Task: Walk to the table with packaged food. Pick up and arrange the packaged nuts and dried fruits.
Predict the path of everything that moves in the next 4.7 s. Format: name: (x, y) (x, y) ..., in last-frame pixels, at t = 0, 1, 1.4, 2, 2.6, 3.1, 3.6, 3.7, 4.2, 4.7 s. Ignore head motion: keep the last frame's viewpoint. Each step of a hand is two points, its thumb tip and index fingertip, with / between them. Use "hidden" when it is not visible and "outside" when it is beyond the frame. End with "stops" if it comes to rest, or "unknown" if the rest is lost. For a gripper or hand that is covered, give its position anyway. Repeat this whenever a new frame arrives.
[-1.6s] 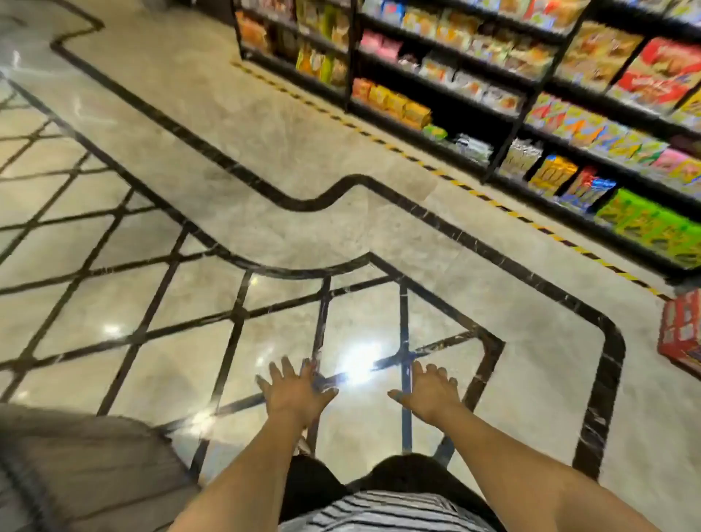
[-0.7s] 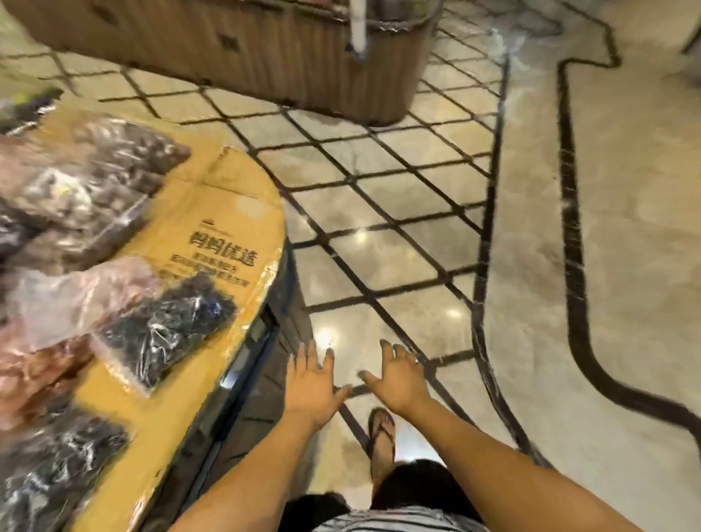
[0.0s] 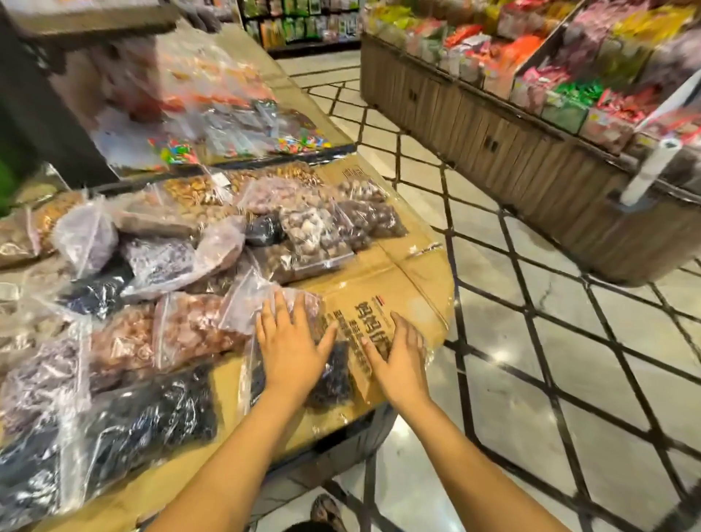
bag of large tan dried plums: (314, 236) (318, 212) (339, 206) (276, 236) (243, 330) (277, 346) (212, 372) (209, 376) (186, 424) (261, 461)
bag of black dried fruit: (263, 229) (263, 229) (263, 229) (263, 229) (268, 225) (273, 232) (273, 235) (276, 235) (286, 232) (378, 303)
left hand: (335, 319)/(297, 290) (332, 213)/(297, 224) (358, 226)/(320, 211) (264, 238)/(210, 282) (193, 334)/(204, 321) (223, 363)/(241, 351) (164, 375)/(175, 359) (155, 362)/(169, 358) (121, 414)/(145, 403) (195, 455)/(232, 427)
right hand: (364, 337)/(394, 313) (364, 207)/(366, 189) (344, 204)/(328, 199) (301, 223)/(287, 239) (277, 231)/(269, 208) (269, 244)/(254, 215) (275, 250)/(264, 228) (273, 247)/(262, 228) (293, 245)/(280, 221) (401, 263)/(375, 270)

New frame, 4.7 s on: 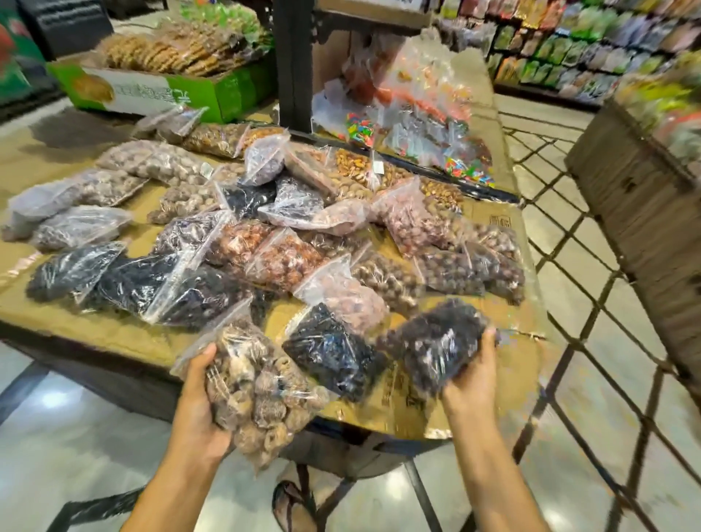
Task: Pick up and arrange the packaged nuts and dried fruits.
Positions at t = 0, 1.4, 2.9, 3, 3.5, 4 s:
bag of large tan dried plums: (254, 386) (87, 248) (155, 181) stops
bag of black dried fruit: (435, 344) (252, 303) (254, 276) (239, 276) (221, 291) (253, 299)
bag of black dried fruit: (334, 351) (334, 351) (334, 351) (334, 351) (334, 351) (320, 340)
left hand: (221, 345)/(253, 345) (36, 183)/(69, 198) (166, 183)/(225, 210) (190, 197)/(239, 248) (219, 261)/(228, 267) (255, 273)/(242, 243)
right hand: (481, 323)/(452, 314) (234, 277)/(263, 293) (214, 286)/(265, 245) (207, 294)/(254, 242) (210, 320)/(268, 249) (292, 357)/(338, 304)

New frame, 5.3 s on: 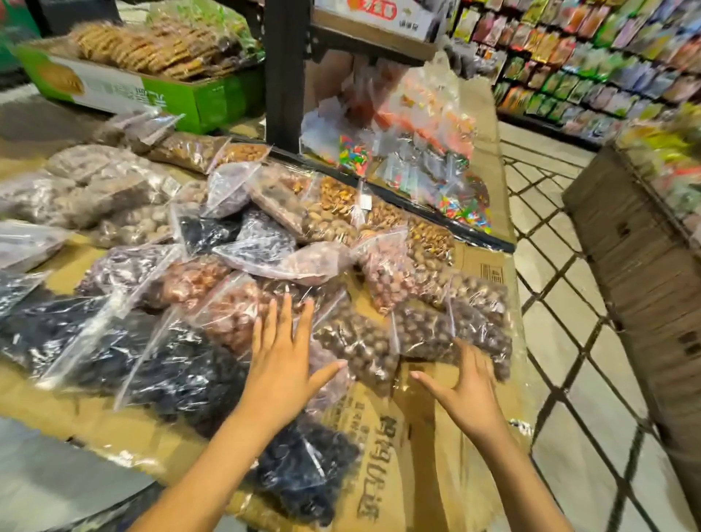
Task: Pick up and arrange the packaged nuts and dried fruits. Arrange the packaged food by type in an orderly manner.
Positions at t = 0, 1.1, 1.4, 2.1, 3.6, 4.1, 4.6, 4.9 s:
bag of reddish-pink dried fruit: (386, 267) (394, 266) (407, 268) (342, 376) stops
cloudy bag of pink dried fruit: (326, 378) (316, 375) (309, 356) (282, 344) (297, 360) stops
bag of pale pink dried fruit: (314, 263) (314, 263) (314, 263) (314, 263) (393, 405) (402, 408) (409, 420) (409, 420)
left hand: (345, 359)/(303, 296) (299, 336)/(282, 346) (289, 307)/(290, 328) (282, 298)/(274, 281) (395, 295)/(383, 292) (347, 324)/(342, 296) (155, 261)/(147, 232) (157, 228)/(156, 186)
right hand: (412, 370)/(450, 335) (393, 276)/(412, 275) (415, 278)/(417, 266) (354, 385)/(362, 344) (412, 441)/(432, 384) (405, 441)/(439, 372) (237, 300)/(287, 277) (223, 274)/(282, 258)

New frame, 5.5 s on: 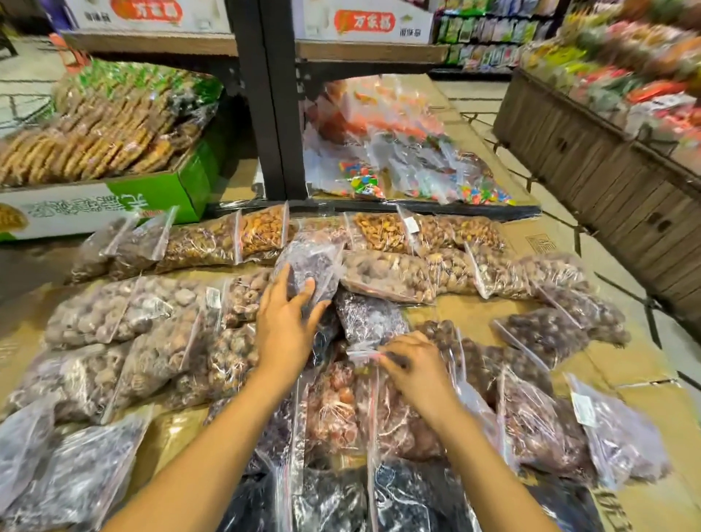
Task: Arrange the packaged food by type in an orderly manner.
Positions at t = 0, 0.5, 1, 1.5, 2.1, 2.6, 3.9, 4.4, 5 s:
bag of purple dried fruit: (309, 272) (200, 270) outside outside outside outside hidden hidden outside
bag of purple dried fruit: (370, 321) (366, 336) (207, 417) (172, 442) (205, 433) stops
bag of black dried fruit: (323, 335) (323, 335) (323, 335) (323, 335) (323, 335) (323, 335) (307, 320) (309, 325) (75, 371)
bag of large tan dried plums: hidden hidden hidden hidden hidden hidden (356, 307) (338, 281) (95, 523)
left hand: (323, 303)/(312, 289) (150, 237)/(161, 274) outside outside outside outside (307, 317)/(281, 305) (298, 313)/(285, 328) (42, 334)/(61, 321)
right hand: (371, 354)/(376, 351) (380, 303)/(371, 302) (181, 398)/(148, 435) (36, 455)/(119, 399) outside outside (355, 344)/(374, 316) (369, 309)/(367, 312) outside

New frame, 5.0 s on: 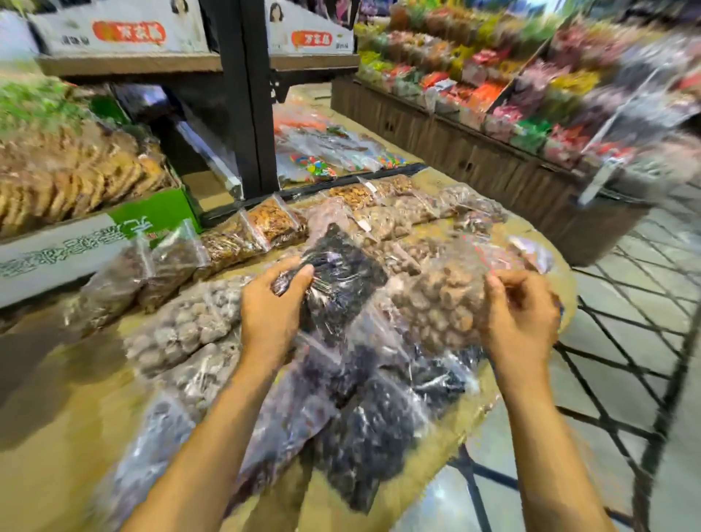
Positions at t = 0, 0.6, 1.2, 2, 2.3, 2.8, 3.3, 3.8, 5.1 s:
bag of black dried fruit: (337, 280) (276, 525) outside (320, 517) (328, 479) stops
bag of large tan dried plums: (440, 302) outside outside outside (499, 507) (370, 492) (60, 398) (142, 350) (120, 341)
left hand: (307, 265)/(304, 258) (251, 505)/(250, 503) outside outside/(321, 494) (355, 466)/(342, 440) outside/(277, 405) outside/(45, 402) (93, 354)/(92, 383) (287, 355)/(279, 293)
right hand: (494, 277)/(489, 277) outside outside outside (527, 493)/(524, 503) (392, 473)/(395, 490) (48, 390)/(38, 396) (115, 458)/(202, 412) (307, 418)/(338, 413)

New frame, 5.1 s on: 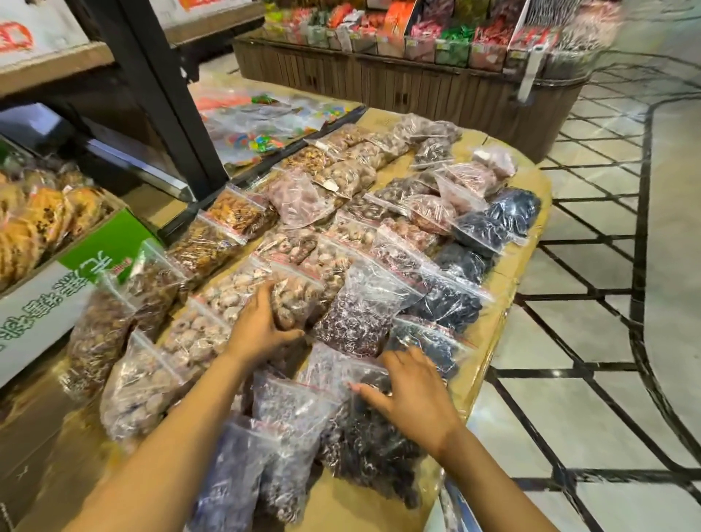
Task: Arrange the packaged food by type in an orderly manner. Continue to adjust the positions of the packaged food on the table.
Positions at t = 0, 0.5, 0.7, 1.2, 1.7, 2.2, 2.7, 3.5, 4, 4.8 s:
bag of large tan dried plums: (283, 305) (284, 320) (284, 320) (284, 320) (284, 320) (284, 320) (284, 320) hidden hidden hidden
bag of pink dried fruit: (297, 197) (297, 197) (297, 197) (295, 194) (295, 199) (377, 327) (623, 367) (557, 201) (533, 146) (493, 146)
left hand: (307, 334)/(276, 280) (313, 270)/(268, 236) (325, 236)/(283, 211) (320, 202)/(276, 203) (279, 177)/(277, 191) (370, 252)/(388, 279) outside/(612, 355) (592, 196)/(579, 188) (537, 133)/(491, 130) (497, 138)/(464, 150)
right hand: (353, 382)/(378, 368) (364, 353)/(388, 341) (379, 292)/(399, 269) (375, 266)/(391, 241) (386, 270)/(401, 242) (380, 390)/(406, 289) (622, 417)/(629, 371) (604, 190)/(564, 202) (559, 125)/(539, 141) (510, 134)/(484, 133)

